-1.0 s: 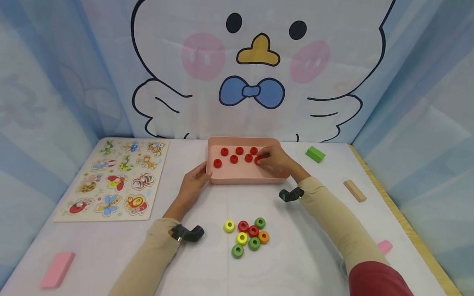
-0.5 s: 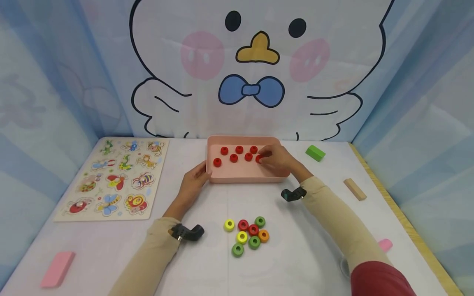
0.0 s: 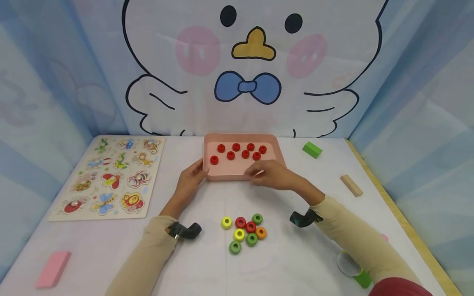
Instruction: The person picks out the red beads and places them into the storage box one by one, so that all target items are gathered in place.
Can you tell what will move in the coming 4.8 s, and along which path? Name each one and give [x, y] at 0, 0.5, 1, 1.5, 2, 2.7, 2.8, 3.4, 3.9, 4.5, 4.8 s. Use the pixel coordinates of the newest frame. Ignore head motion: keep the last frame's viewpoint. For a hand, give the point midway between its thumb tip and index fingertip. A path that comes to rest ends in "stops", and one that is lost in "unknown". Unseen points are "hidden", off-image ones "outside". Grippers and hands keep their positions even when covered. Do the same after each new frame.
red bead: [241, 223] [240, 222] [240, 222] [241, 210] [262, 161] [268, 156] stops
right hand: [249, 179] [238, 224] [238, 225] [240, 211] [261, 160] [267, 155] [267, 156] [268, 157] [265, 156] [245, 192] [243, 212]

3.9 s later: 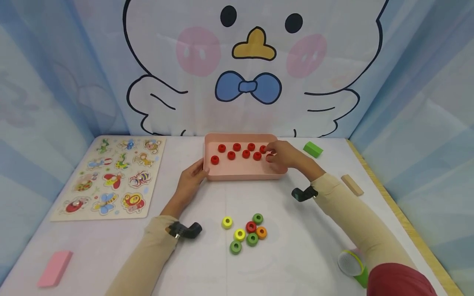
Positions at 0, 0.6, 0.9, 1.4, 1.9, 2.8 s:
red bead: [251, 227] [251, 227] [251, 227] [252, 227] [252, 227] [244, 189]
right hand: [266, 156] [246, 192] [244, 212] [249, 225] [250, 229] [244, 189]

